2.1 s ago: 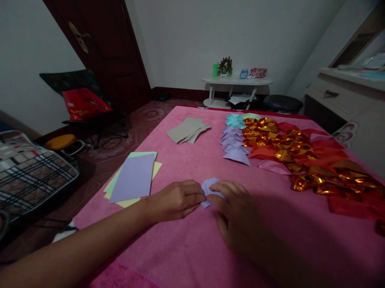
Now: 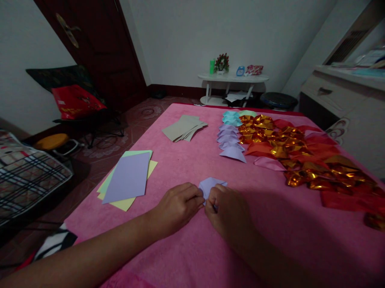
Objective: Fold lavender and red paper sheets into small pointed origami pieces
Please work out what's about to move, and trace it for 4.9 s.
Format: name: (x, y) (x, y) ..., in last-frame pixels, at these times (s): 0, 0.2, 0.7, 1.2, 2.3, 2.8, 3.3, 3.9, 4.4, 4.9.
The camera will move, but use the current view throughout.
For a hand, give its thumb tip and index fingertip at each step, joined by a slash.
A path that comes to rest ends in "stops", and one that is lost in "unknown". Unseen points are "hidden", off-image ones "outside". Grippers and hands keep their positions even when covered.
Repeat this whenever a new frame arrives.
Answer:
folded lavender origami paper: (209, 187) (209, 187) (210, 187) (213, 192) (211, 189) (207, 190) (206, 188) (205, 187) (205, 185) (217, 159)
left hand: (204, 204)/(205, 204) (204, 204)/(205, 201) (204, 200)/(206, 205) (203, 205)/(203, 204) (201, 198)/(204, 197) (193, 196)/(200, 197) (195, 194)/(194, 195) (196, 190)/(191, 191) (201, 188)/(196, 187) (210, 153)/(210, 159)
right hand: (213, 202)/(213, 208) (213, 201)/(214, 208) (213, 201)/(212, 206) (236, 188)/(227, 180) (225, 190)/(219, 192) (224, 193)/(218, 197) (222, 188)/(222, 197) (219, 185)/(225, 190) (215, 184)/(219, 188) (227, 157)/(223, 166)

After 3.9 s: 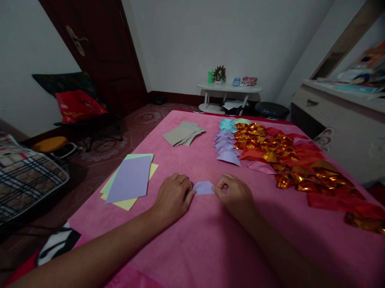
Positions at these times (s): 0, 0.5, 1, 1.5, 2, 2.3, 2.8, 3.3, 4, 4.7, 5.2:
folded lavender origami paper: (203, 188) (203, 186) (214, 162) (212, 163) (212, 163) (218, 162) (219, 162) (214, 162) (220, 166) (216, 169) (217, 169)
left hand: (194, 191)/(190, 192) (199, 189)/(195, 188) (208, 157)/(208, 162) (206, 156)/(205, 162) (203, 150)/(205, 152) (194, 149)/(196, 151) (211, 161)/(211, 157) (208, 162)/(210, 155) (211, 165)/(215, 164) (209, 166)/(205, 171) (206, 166)/(204, 175)
right hand: (216, 186)/(221, 191) (212, 186)/(216, 189) (223, 161)/(220, 169) (220, 164)/(219, 172) (223, 165)/(221, 163) (231, 163)/(232, 163) (231, 163)/(232, 162) (226, 163)/(225, 163) (221, 166)/(222, 163) (223, 166)/(223, 168) (227, 164)/(226, 172)

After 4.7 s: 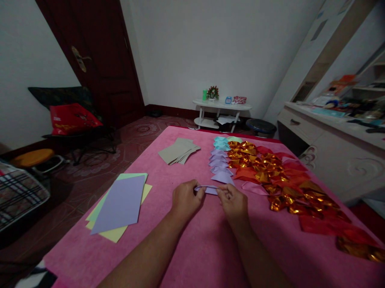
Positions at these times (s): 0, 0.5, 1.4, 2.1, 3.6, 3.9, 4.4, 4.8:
folded lavender origami paper: (210, 190) (211, 191) (209, 191) (210, 192) (210, 191) (214, 187) (217, 188) (220, 184)
right hand: (217, 188)/(217, 190) (221, 186)/(220, 193) (218, 188)/(218, 197) (217, 189)/(216, 198) (219, 187)/(219, 202) (226, 188)/(226, 200) (229, 186)/(229, 195) (232, 188)/(232, 193)

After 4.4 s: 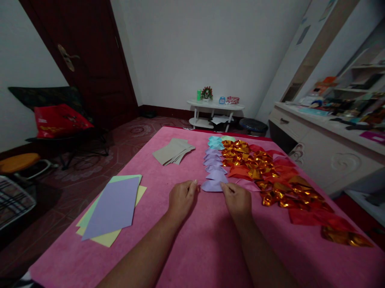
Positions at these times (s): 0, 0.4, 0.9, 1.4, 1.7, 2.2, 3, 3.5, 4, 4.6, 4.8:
stack of pastel paper sheets: (112, 207) (112, 207) (112, 207) (112, 207) (112, 207) (112, 207) (112, 207) (121, 210) (117, 195) (113, 177) (142, 188)
red paper sheet: hidden hidden hidden hidden hidden hidden hidden hidden hidden (127, 182) (156, 195)
left hand: (196, 180)/(198, 193) (196, 182)/(198, 193) (209, 177)/(213, 175) (208, 177)/(212, 179) (205, 184)/(209, 181) (209, 193)/(210, 184) (125, 214)/(128, 212) (118, 209)/(109, 191) unknown
right hand: (223, 184)/(223, 192) (226, 185)/(227, 191) (234, 191)/(223, 183) (227, 184)/(221, 179) (221, 188)/(220, 186) (228, 188)/(223, 179) (222, 189)/(217, 184) (220, 189)/(216, 185) (219, 190)/(215, 187) (214, 190)/(210, 183) unknown

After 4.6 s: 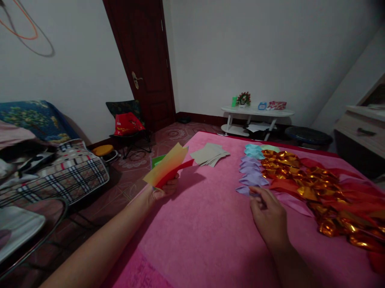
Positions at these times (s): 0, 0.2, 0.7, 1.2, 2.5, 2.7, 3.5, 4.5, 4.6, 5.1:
stack of pastel paper sheets: (167, 166) (186, 179) (204, 206) (205, 216) (175, 184) stops
red paper sheet: (174, 173) (195, 188) (202, 190) (210, 192) (231, 199) (236, 206) (250, 242) (251, 230) (251, 230) (243, 208)
left hand: (174, 170)/(175, 176) (188, 183)/(194, 187) (202, 191)/(208, 190) (195, 194)/(192, 190) (229, 196)/(226, 195) (233, 203)/(230, 202) (223, 223)/(232, 210) (237, 227)/(231, 221) (241, 229)/(235, 216) (234, 196)/(232, 205)

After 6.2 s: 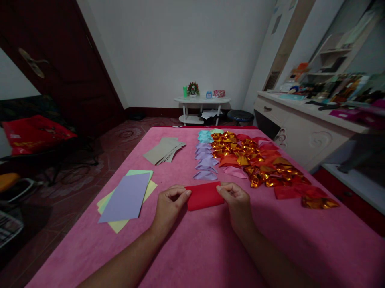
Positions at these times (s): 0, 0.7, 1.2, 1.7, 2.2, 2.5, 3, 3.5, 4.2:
left hand: (190, 192)/(190, 200) (191, 193)/(189, 200) (191, 194)/(188, 197) (191, 193)/(188, 196) (192, 193)/(187, 196) stops

